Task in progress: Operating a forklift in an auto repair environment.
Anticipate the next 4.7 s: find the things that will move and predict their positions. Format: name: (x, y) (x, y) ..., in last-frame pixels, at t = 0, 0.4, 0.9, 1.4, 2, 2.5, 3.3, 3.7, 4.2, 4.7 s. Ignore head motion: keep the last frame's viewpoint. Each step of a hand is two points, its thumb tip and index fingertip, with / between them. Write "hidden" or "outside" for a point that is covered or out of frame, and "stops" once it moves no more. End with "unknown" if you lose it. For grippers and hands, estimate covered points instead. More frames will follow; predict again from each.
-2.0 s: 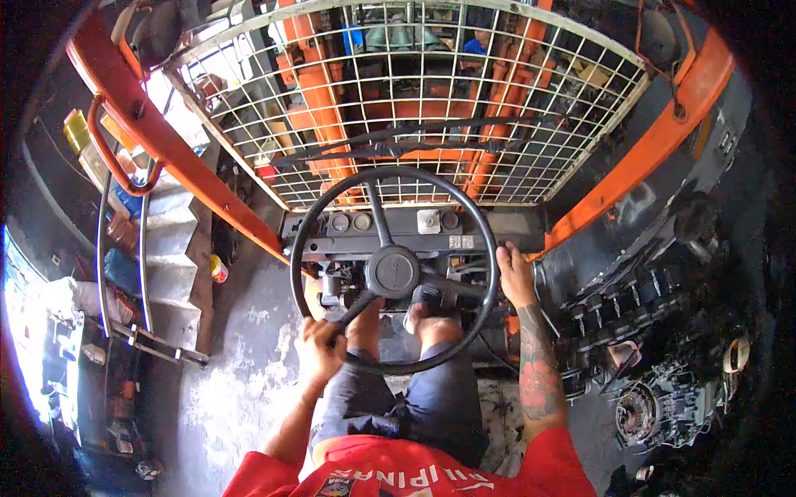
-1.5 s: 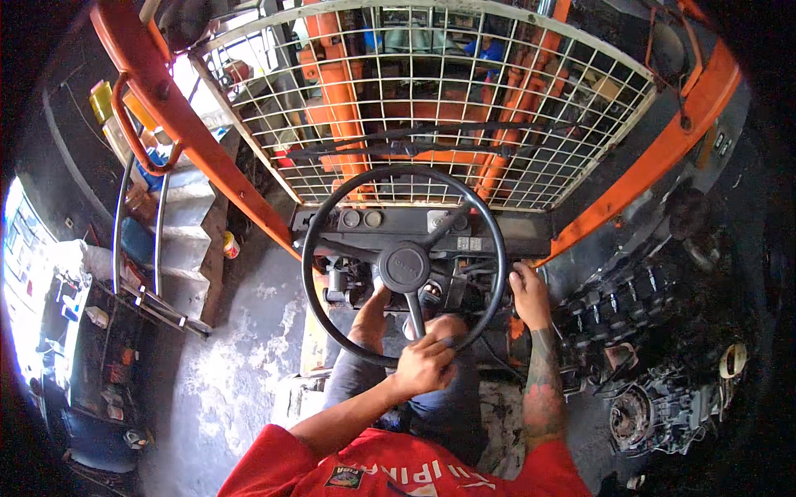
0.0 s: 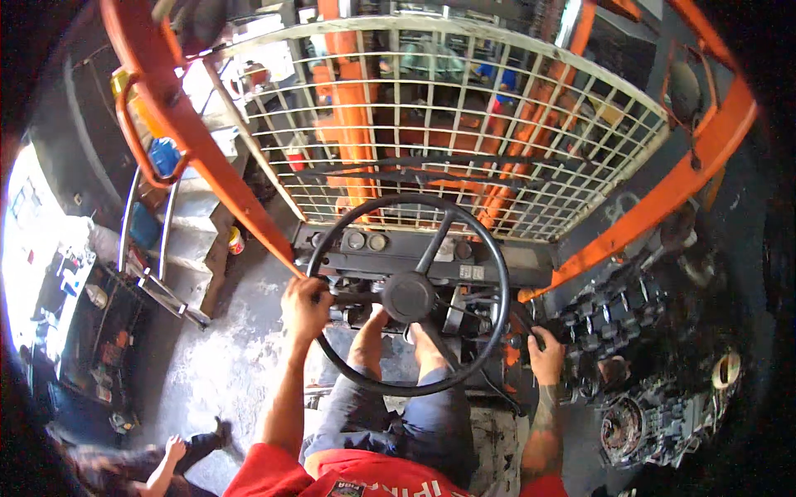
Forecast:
black steering wheel: (408, 297) (408, 300) (410, 299) (408, 299) (409, 298) (408, 299) (391, 299) stops
left hand: (324, 294)/(322, 291) (332, 314)/(330, 310) (333, 316)/(331, 312) (329, 316)/(330, 314) (330, 317)/(330, 314) (333, 318)/(330, 315) (339, 325)/(337, 318) (343, 326)/(337, 319) (343, 331)/(338, 320) (342, 330)/(339, 325)

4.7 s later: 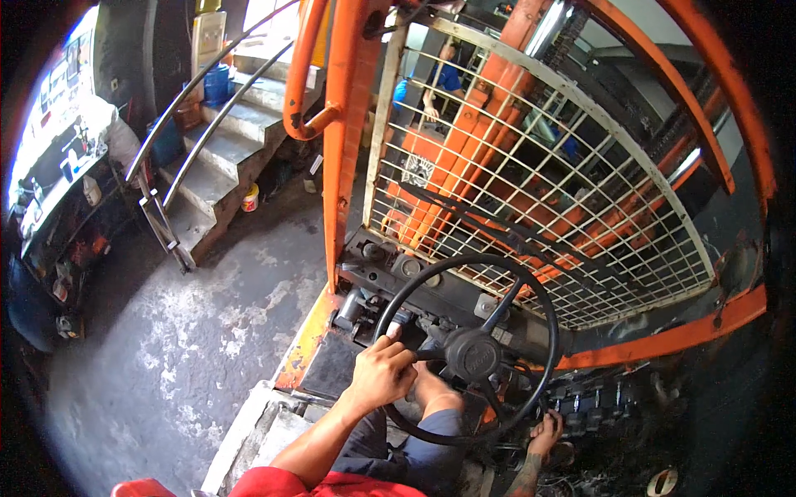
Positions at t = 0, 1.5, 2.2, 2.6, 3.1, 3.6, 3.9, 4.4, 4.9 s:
short black hydraulic lever: (544, 408) (543, 403) (544, 400) (546, 395) (549, 389) (550, 387) (550, 385) stops
left hand: (409, 369)/(407, 365) (396, 364)/(401, 361) stops
right hand: (550, 416)/(548, 413) (548, 414)/(546, 411) (551, 409)/(550, 406) (553, 406)/(552, 403) (557, 400)/(555, 398) (559, 399)/(557, 395) (559, 397)/(557, 394) stops

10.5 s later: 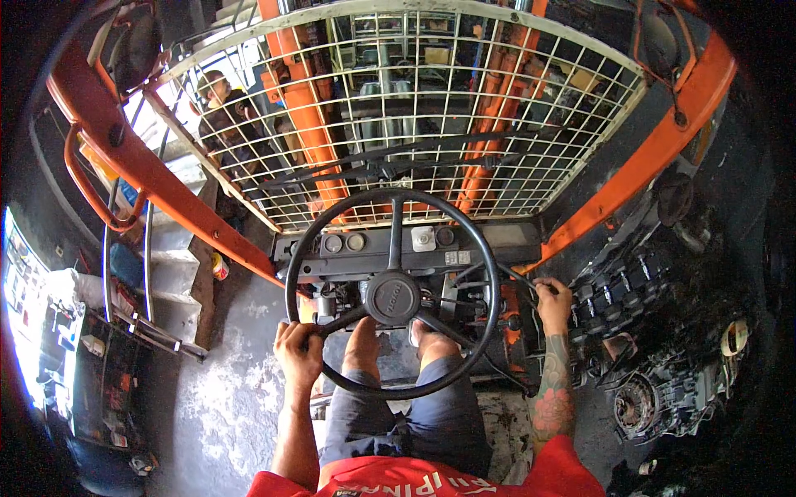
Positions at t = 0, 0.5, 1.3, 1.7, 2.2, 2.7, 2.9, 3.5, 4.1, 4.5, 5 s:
short black hydraulic lever: (521, 278) (521, 285) (521, 315) stops
long black hydraulic lever: hidden hidden (548, 297) (553, 280) (548, 277) (529, 320) (526, 330) (533, 312) stops
left hand: (314, 337)/(315, 335) (314, 340)/(315, 339) (310, 341)/(315, 338) (312, 339)/(315, 337) (311, 340)/(313, 337) (310, 341)/(315, 340) (310, 344)/(315, 341) (313, 346)/(315, 343) (318, 344)/(316, 340) (353, 312)/(349, 294) (335, 344)/(330, 308)
right hand: (540, 288)/(536, 286) (540, 298)/(536, 297) (594, 299)/(590, 298) (601, 269)/(594, 268) (601, 267)/(594, 268) (541, 354)/(550, 350) (533, 370)/(542, 371) (543, 340)/(549, 328) (561, 330)/(561, 324) (450, 278)/(460, 266) (413, 408)/(425, 398)

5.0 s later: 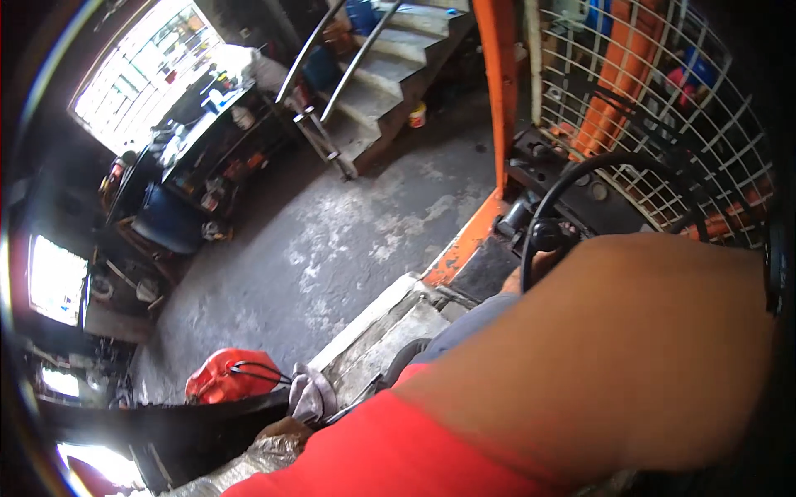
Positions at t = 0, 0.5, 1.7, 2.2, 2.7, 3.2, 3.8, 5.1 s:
long black hydraulic lever: (657, 384) (654, 383) (661, 383) (661, 383) (661, 386) (659, 390) (692, 378) (688, 378)
right hand: (571, 386)/(577, 382) (639, 414)/(644, 415) (651, 415)/(653, 413) (651, 414)/(651, 414) (653, 416)/(652, 418) (654, 424)/(654, 422) (706, 408)/(708, 403) (701, 407)/(703, 402)

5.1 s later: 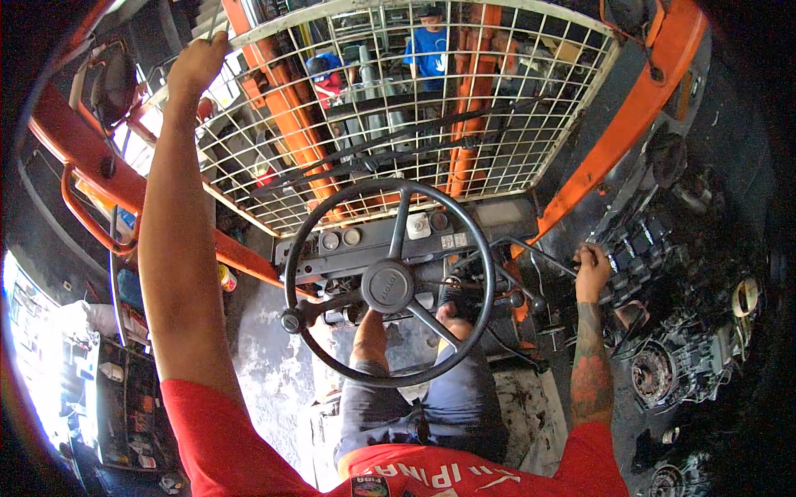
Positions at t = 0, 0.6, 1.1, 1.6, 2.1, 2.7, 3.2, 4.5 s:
long black hydraulic lever: (545, 256) (545, 254) (544, 259) (542, 286) (539, 291) stops
right hand: (584, 250)/(581, 247) (585, 245)/(582, 242) (584, 255)/(580, 253) (572, 298)/(570, 296) (568, 306)/(565, 303) stops

